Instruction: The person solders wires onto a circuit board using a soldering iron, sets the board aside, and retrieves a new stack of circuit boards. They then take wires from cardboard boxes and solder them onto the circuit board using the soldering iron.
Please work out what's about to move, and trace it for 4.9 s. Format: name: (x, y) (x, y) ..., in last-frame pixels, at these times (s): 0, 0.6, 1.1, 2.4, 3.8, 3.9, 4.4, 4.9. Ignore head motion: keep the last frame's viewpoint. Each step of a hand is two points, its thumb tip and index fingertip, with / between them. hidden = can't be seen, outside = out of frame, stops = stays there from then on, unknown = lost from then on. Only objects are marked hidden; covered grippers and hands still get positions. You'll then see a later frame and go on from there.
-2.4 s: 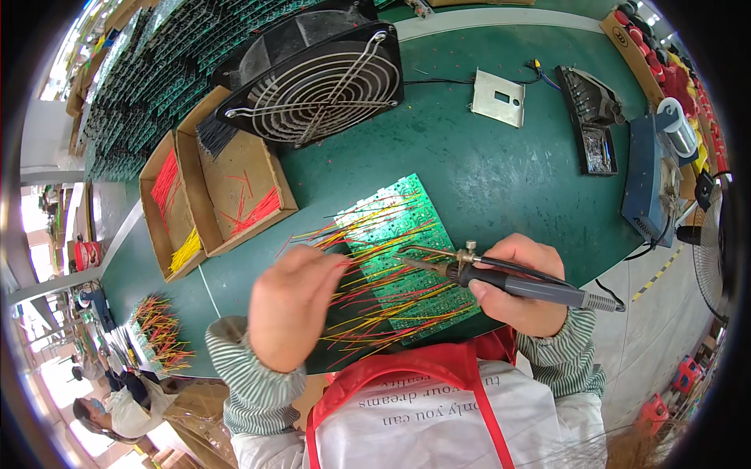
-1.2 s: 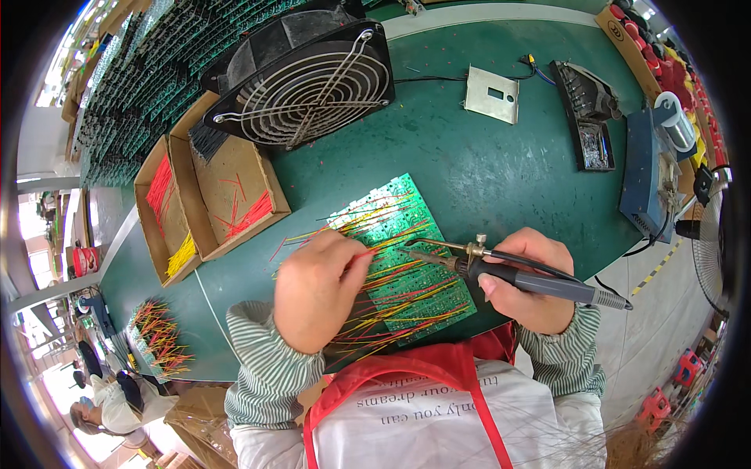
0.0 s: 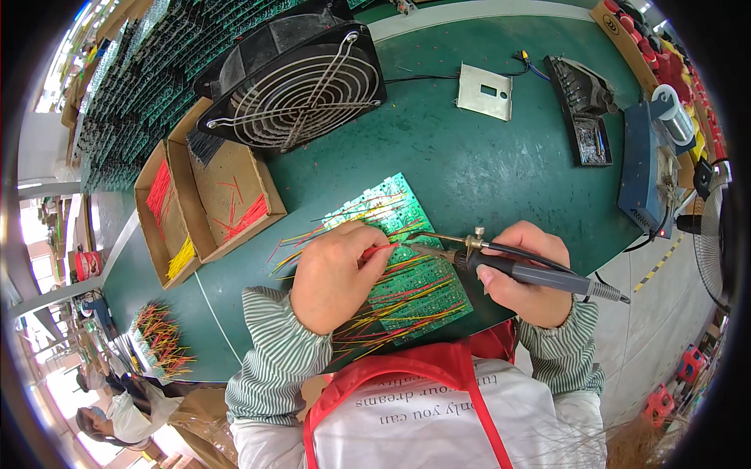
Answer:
soldering iron: (514, 271) (532, 268) (534, 263) (485, 314) (509, 308) (507, 305) (511, 304) (526, 301)
small bunch of red wires: (380, 247) (381, 242) (409, 237) (364, 294) (384, 283) (386, 282) (389, 281) (404, 275)
left hand: (386, 252)/(379, 246) (380, 250)/(371, 247) (409, 241)/(400, 237) (362, 300)/(355, 297) (382, 288)/(375, 284) (384, 287)/(376, 283) (383, 286)/(376, 284) (398, 279)/(391, 276)
right hand: (483, 273)/(493, 256) (503, 272)/(513, 253) (505, 265)/(514, 248) (452, 321)/(465, 302) (478, 312)/(492, 296) (475, 311)/(490, 296) (482, 310)/(495, 294) (497, 305)/(509, 288)

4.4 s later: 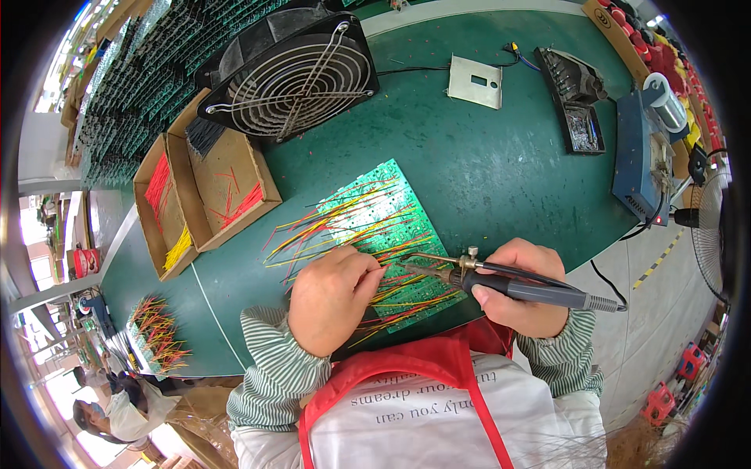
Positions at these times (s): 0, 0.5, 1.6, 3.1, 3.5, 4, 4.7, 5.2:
soldering iron: (507, 287) (523, 285) (535, 281) (525, 318) (500, 323) (500, 321) (497, 321) (480, 273)
small bunch of red wires: (384, 267) (399, 261) (390, 252) (383, 300) (390, 305) (390, 307) (388, 306) hidden
left hand: (378, 273)/(370, 271) (393, 266)/(386, 262) (388, 261)/(382, 258) (373, 304)/(372, 298) (383, 313)/(379, 308) (382, 314)/(381, 309) (381, 315)/(377, 310) (316, 300)/(314, 296)
right hand: (477, 294)/(490, 278) (492, 289)/(504, 272) (510, 286)/(521, 268) (495, 324)/(509, 305) (473, 328)/(485, 313) (473, 325)/(486, 310) (470, 327)/(484, 311) (464, 292)/(477, 264)

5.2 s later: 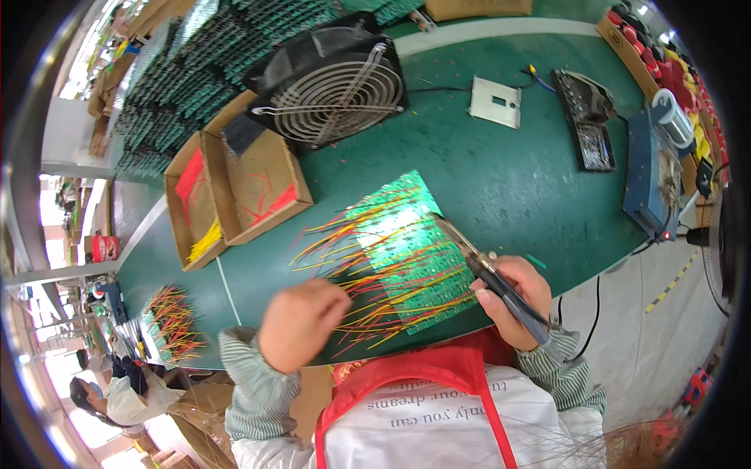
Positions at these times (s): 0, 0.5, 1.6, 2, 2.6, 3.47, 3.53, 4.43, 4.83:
soldering iron: (493, 279) (481, 282) (477, 290) (495, 291) (521, 325) (517, 319) (520, 320) (535, 315) (552, 313)
small bunch of red wires: hidden (284, 197) (281, 253) (271, 262) (405, 290) (405, 290) (403, 288) (425, 284) (446, 277)
left hand: (338, 299)/(337, 295) (285, 197)/(281, 197) (284, 252)/(282, 246) (278, 267)/(276, 263) (399, 297)/(392, 293) (399, 297)/(393, 294) (398, 297)/(393, 294) (418, 288)/(411, 285) (439, 282)/(434, 277)
right hand: (477, 296)/(490, 270) (465, 304)/(483, 275) (455, 305)/(472, 272) (473, 309)/(495, 278) (495, 329)/(508, 311) (491, 324)/(505, 307) (494, 325)/(509, 307) (505, 318)/(521, 302) (526, 314)/(539, 298)

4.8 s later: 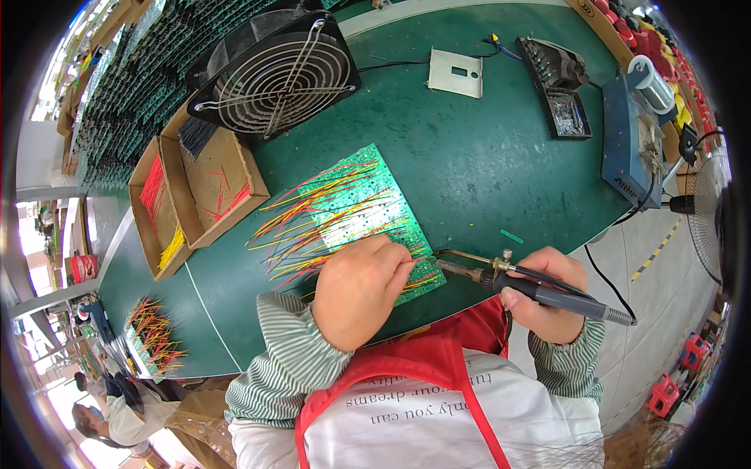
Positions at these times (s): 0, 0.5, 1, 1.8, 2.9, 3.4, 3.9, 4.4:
soldering iron: (534, 292) (533, 290) (514, 327) (475, 333) (488, 330) (490, 329) (513, 328) (512, 324)
small bunch of red wires: (415, 260) (415, 258) (369, 306) (368, 314) (385, 307) (385, 307) (386, 302) (404, 299)
left hand: (408, 267)/(402, 261) (410, 264)/(402, 259) (364, 310)/(361, 305) (362, 320)/(358, 317) (379, 311)/(373, 309) (380, 311)/(374, 309) (378, 309)/(374, 306) (398, 306)/(394, 302)
right hand: (505, 294)/(518, 276) (503, 290)/(514, 274) (483, 334)/(497, 315) (447, 338)/(459, 324) (460, 335)/(472, 319) (461, 335)/(475, 319) (484, 333)/(499, 317) (484, 327)/(498, 314)

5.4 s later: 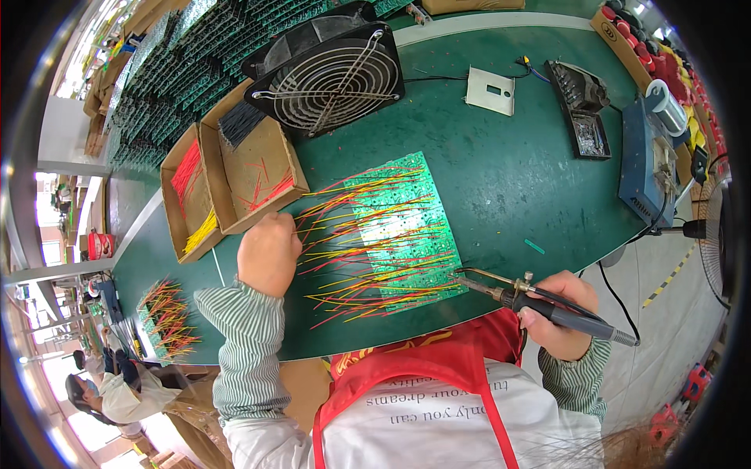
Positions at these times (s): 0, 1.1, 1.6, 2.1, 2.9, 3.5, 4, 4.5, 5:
soldering iron: (547, 310) (555, 324) (556, 320) (557, 321) (541, 245) (537, 232) (535, 215) (541, 217) (544, 228)
green circuit board with soldered wires: (404, 232) (404, 232) (404, 232) (404, 232) (408, 237) (180, 262) (149, 328) stops
left hand: (293, 235)/(287, 226) (436, 299)/(435, 294) (443, 295)/(440, 290) (444, 296)/(441, 291) (371, 194)/(362, 179) (150, 314)/(148, 311) (159, 360)/(168, 363) (113, 222)/(112, 225) (117, 152)/(128, 170)
right hand: (522, 317)/(536, 299) (531, 326)/(545, 311) (533, 322)/(545, 307) (535, 321)/(547, 307) (521, 244)/(530, 229) (527, 232)/(532, 218) (531, 221)/(536, 208) (526, 222)/(540, 205) (534, 244)/(535, 228)

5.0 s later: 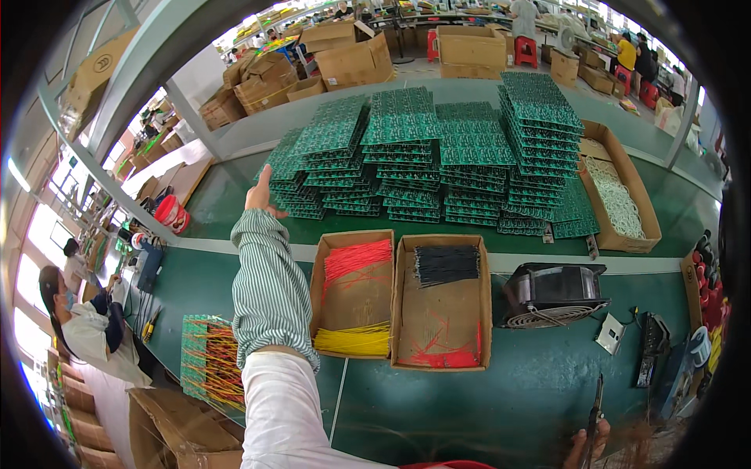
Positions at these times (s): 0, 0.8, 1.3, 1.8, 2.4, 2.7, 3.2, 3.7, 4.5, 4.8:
soldering iron: (593, 428) (591, 429) (592, 426) (589, 431) (588, 432) (582, 436) (581, 438) (582, 420) (579, 415) (578, 413)
stack of green circuit boards: (283, 161) (277, 154) (286, 150) (279, 164) (221, 270) (368, 395) (513, 420) (522, 431) stops
left hand: (265, 164)/(258, 186) (268, 159)/(267, 169) (273, 151)/(261, 169) (256, 165)/(256, 174) (183, 301)/(196, 286) (295, 415)/(313, 392) (467, 450)/(462, 426) (502, 451)/(495, 414) (346, 337)/(344, 331) (363, 293)/(363, 285)
right hand: (581, 437)/(587, 427) (576, 439)/(585, 429) (581, 433)/(593, 421) (578, 438)/(596, 425) (575, 439)/(590, 427) (568, 441)/(586, 429) (567, 444)/(583, 428) (575, 418)/(583, 398) (571, 426)/(582, 405) (573, 427)/(583, 405)

